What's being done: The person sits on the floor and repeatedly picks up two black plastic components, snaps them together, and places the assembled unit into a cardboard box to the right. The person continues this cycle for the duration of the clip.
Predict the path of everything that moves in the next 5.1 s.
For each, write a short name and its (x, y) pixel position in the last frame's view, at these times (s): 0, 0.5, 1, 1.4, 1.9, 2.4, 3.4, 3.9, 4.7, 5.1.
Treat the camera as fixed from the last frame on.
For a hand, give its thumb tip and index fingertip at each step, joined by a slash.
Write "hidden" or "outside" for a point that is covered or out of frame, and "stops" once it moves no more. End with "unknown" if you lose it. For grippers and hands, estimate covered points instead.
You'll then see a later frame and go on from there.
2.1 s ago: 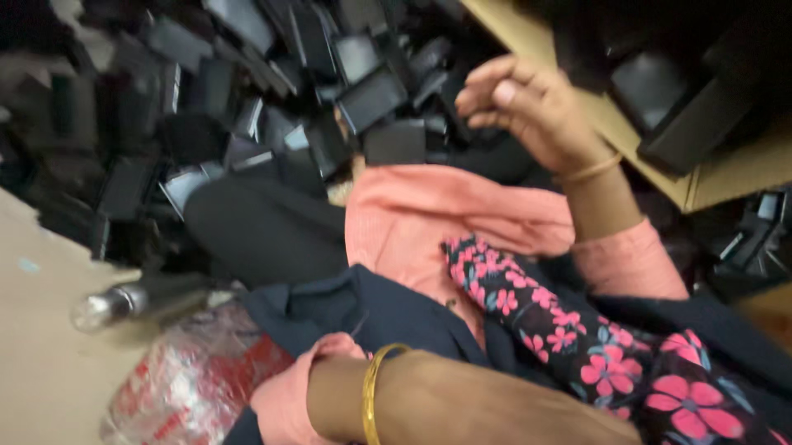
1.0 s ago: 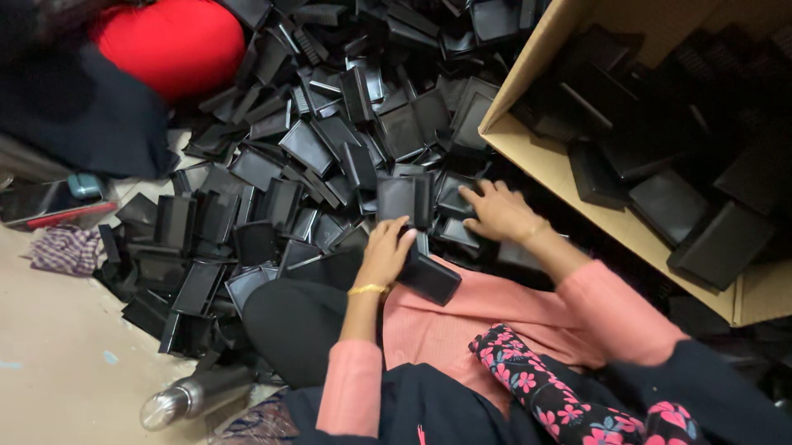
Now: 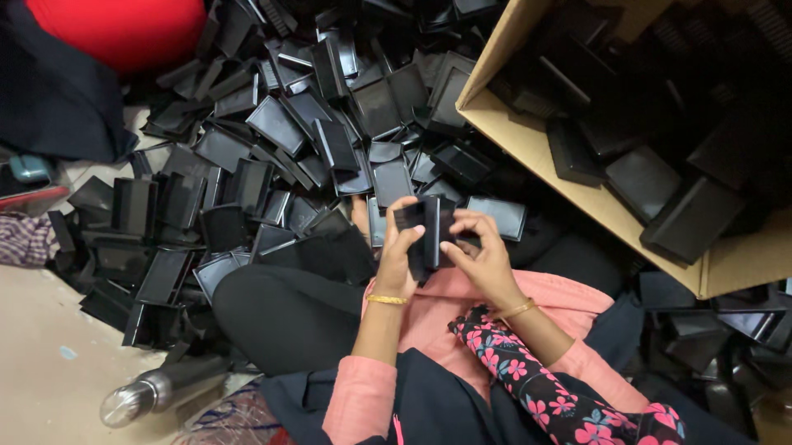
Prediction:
shallow black plastic tray: (413, 235) (422, 245) (412, 266) (493, 178) hidden hidden hidden hidden hidden hidden
ribbed black plastic cover: (439, 231) (440, 241) (419, 260) (499, 171) hidden hidden hidden hidden hidden hidden
shallow black plastic tray: hidden hidden hidden hidden (399, 217) (408, 249) (410, 233) (402, 248) (431, 256) hidden
ribbed black plastic cover: (463, 162) (463, 162) (463, 162) (465, 166) (467, 170) (435, 237) (426, 227) (412, 244) (438, 248) hidden
left hand: (415, 228)/(410, 200) (393, 216)/(421, 207) (374, 215)/(392, 228) (387, 203)/(391, 197) (375, 215)/(376, 202) (379, 214)/(411, 197) (372, 207)/(395, 185) (364, 210)/(378, 189) (407, 216)/(395, 225) (404, 257)/(394, 237)
right hand: (443, 246)/(453, 229) (439, 250)/(455, 209) (426, 276)/(417, 254) (514, 214)/(514, 205) (476, 192)/(480, 167) (435, 277)/(447, 227) (438, 266)/(437, 214) (424, 287)/(424, 232) (456, 251)/(460, 240) (464, 176)/(457, 169)

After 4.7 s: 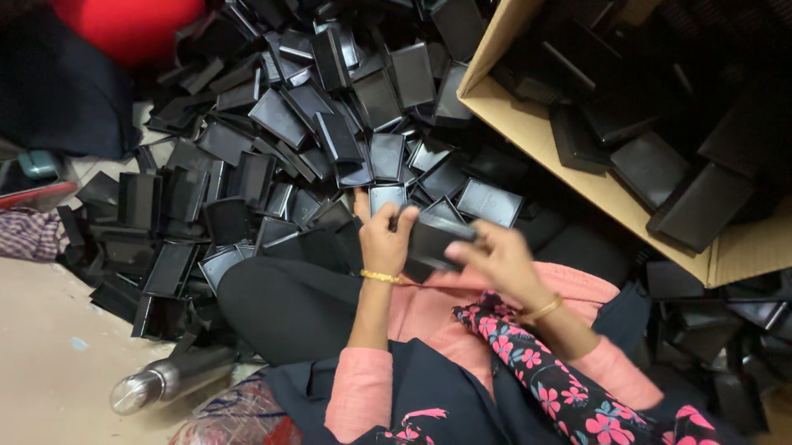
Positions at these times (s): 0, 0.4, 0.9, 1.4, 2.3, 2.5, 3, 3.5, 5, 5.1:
shallow black plastic tray: hidden (414, 256) (335, 231) (379, 217) (396, 240) (433, 206) hidden hidden hidden hidden
ribbed black plastic cover: hidden hidden (378, 75) (389, 212) (400, 232) (438, 196) hidden hidden hidden hidden
shallow black plastic tray: hidden hidden hidden hidden hidden hidden hidden (343, 225) (410, 224) (418, 244)
ribbed black plastic cover: hidden hidden hidden hidden hidden hidden hidden (451, 55) (419, 218) (429, 240)
left hand: (409, 207)/(398, 216) (407, 249)/(397, 229) (298, 225)/(311, 208) (355, 202)/(375, 186) (363, 190)/(361, 215) (393, 162)/(399, 173) (468, 113)/(462, 80) (326, 211)/(324, 202) (392, 202)/(409, 178) (406, 205)/(411, 196)
right hand: (458, 241)/(463, 231) (466, 166)/(459, 159) (376, 99)/(358, 69) (397, 238)/(400, 206) (413, 250)/(418, 243) (461, 213)/(467, 216) (521, 197)/(492, 190) (426, 96)/(447, 40) (414, 242)/(421, 200) (417, 237)/(410, 224)

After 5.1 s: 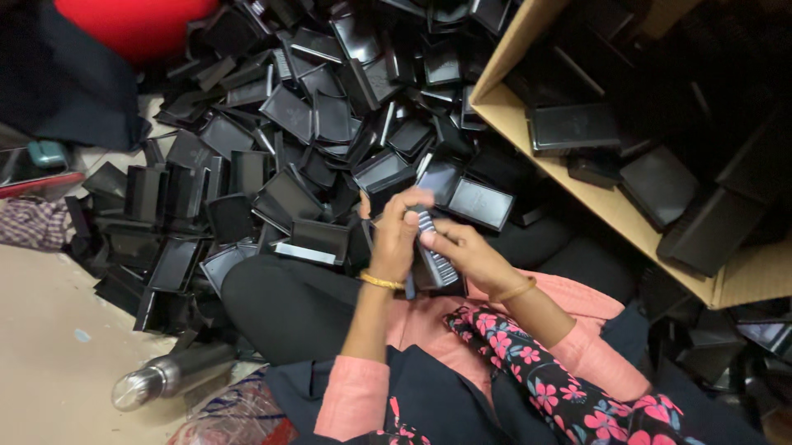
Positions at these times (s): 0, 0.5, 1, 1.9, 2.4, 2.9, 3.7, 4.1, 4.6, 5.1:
large cardboard box: (653, 126) (653, 126) (715, 117) outside outside stops
shallow black plastic tray: (423, 251) (493, 196) (736, 171) hidden hidden hidden hidden hidden hidden hidden
ribbed black plastic cover: (434, 247) (501, 188) (737, 163) hidden hidden hidden hidden hidden hidden hidden
shallow black plastic tray: hidden hidden hidden hidden (462, 229) (495, 197) (486, 227) (488, 240) (525, 235) hidden
ribbed black plastic cover: hidden hidden hidden hidden (637, 198) (578, 218) (503, 226) (499, 239) (534, 227) hidden
shallow black plastic tray: hidden hidden hidden hidden (460, 162) (499, 137) stops
left hand: (412, 212)/(418, 201) (429, 173)/(437, 171) (614, 161)/(606, 161) (573, 130)/(563, 95) (453, 223)/(460, 192) (496, 195)/(497, 169) (468, 185)/(490, 178) (471, 194)/(497, 194) (493, 193)/(489, 201) (472, 199)/(466, 172)
right hand: (422, 243)/(415, 229) (522, 212)/(526, 219) outside outside (655, 212)/(674, 185) (581, 252)/(603, 206) (501, 266)/(518, 222) (513, 271)/(509, 235) (558, 258)/(579, 246) (534, 200)/(548, 172)

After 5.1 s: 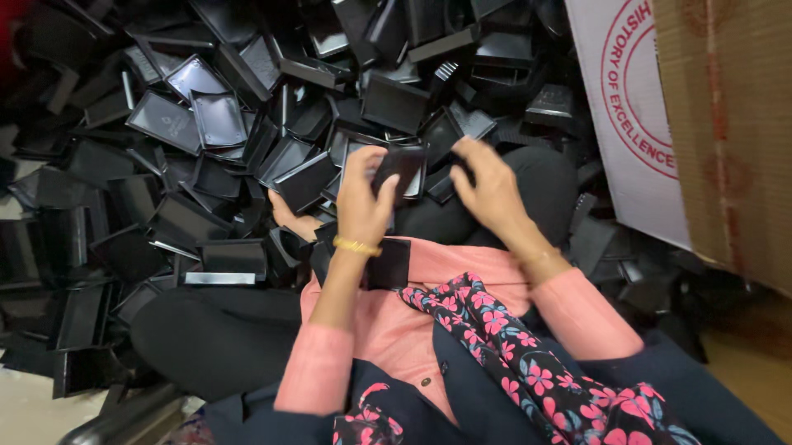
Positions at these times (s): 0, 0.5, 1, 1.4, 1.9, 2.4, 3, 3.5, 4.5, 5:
shallow black plastic tray: (398, 174) (414, 203) (382, 217) (386, 212) (401, 227) (406, 229) (410, 247) hidden hidden hidden
ribbed black plastic cover: hidden hidden (457, 187) (437, 172) (415, 223) (418, 226) (416, 239) hidden hidden hidden
shallow black plastic tray: hidden hidden hidden hidden (402, 169) (402, 169) (402, 169) (407, 172) (374, 198) (396, 200)
ribbed black plastic cover: hidden hidden hidden hidden hidden hidden hidden hidden (530, 135) (447, 203)
left hand: (392, 179)/(378, 151) (380, 176)/(400, 156) (339, 189)/(373, 175) (343, 184)/(371, 158) (377, 194)/(389, 168) (380, 197)/(401, 171) (392, 193)/(373, 213) (436, 187)/(424, 188) (362, 208)/(332, 158) (353, 170)/(385, 154)
right hand: (455, 168)/(463, 136) (449, 190)/(442, 163) (488, 220)/(435, 188) (441, 215)/(441, 156) (412, 229)/(427, 200) (411, 233)/(426, 205) (426, 258)/(431, 232) outside/(790, 99) (537, 159)/(536, 137) (451, 227)/(459, 165)

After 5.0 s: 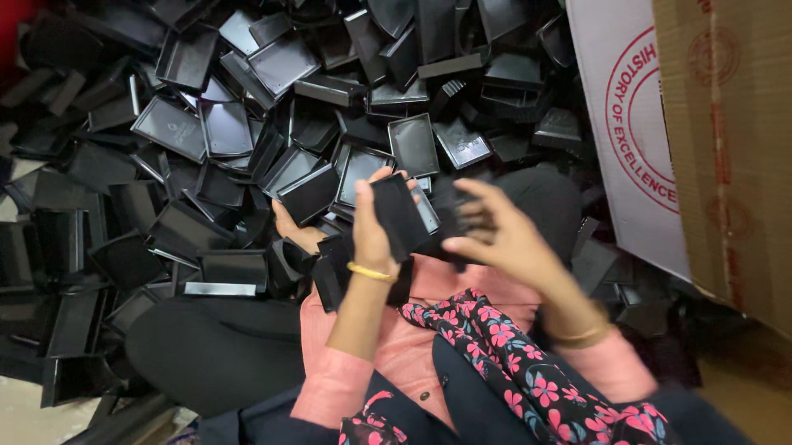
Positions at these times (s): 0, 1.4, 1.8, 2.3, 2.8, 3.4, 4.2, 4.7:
shallow black plastic tray: (363, 179) (368, 180) (341, 195) (381, 225) (394, 231) (493, 146) hidden hidden
ribbed black plastic cover: (462, 141) (462, 141) (457, 148) (397, 219) (402, 227) (497, 142) hidden hidden
shallow black plastic tray: hidden hidden hidden hidden hidden hidden (318, 214) (379, 230)
ribbed black plastic cover: hidden hidden hidden hidden hidden hidden (518, 178) (401, 224)
left hand: (358, 183)/(389, 168) (368, 174)/(346, 149) (298, 185)/(312, 150) (343, 184)/(372, 165) (364, 194)/(385, 188) (364, 189)/(354, 186) (286, 202)/(285, 171) (344, 198)/(375, 179)
right hand: (454, 244)/(464, 183) (587, 153)/(584, 135) (448, 174)/(468, 149) (399, 253)/(407, 204) (417, 244)/(404, 225) (509, 217)/(519, 208) (510, 198)/(530, 165) (410, 275)/(417, 226)

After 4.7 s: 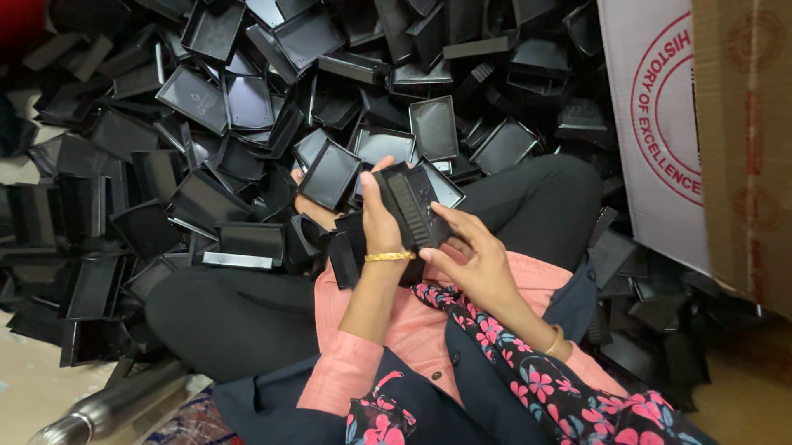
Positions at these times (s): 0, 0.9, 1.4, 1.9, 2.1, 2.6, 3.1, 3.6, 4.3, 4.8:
shallow black plastic tray: (396, 210) (423, 212) hidden hidden hidden hidden hidden hidden hidden hidden
shallow black plastic tray: (441, 185) (441, 185) (449, 209) (388, 204) (388, 188) (441, 219) (429, 238) (432, 213) hidden hidden
ribbed black plastic cover: hidden hidden hidden (502, 166) (563, 201) (523, 197) (457, 236) (437, 205) hidden hidden
shallow black plastic tray: hidden hidden hidden hidden hidden (383, 197) (383, 197) (383, 197) (383, 197) (401, 201)
left hand: (363, 177)/(393, 159) (380, 165)/(393, 177) (419, 199)/(420, 175) (372, 183)/(367, 165) (372, 189)/(361, 159) (405, 161)/(452, 166) (427, 173)/(466, 191) (380, 173)/(421, 169) (389, 164)/(388, 142) (403, 195)/(389, 181)
right hand: (427, 255)/(435, 207) (462, 226)/(479, 211) (510, 118)/(529, 86) (515, 171)/(534, 139) (574, 205)/(596, 156) (511, 231)/(549, 174) (471, 287)/(461, 209) (455, 255)/(461, 206) outside (487, 190)/(507, 171)

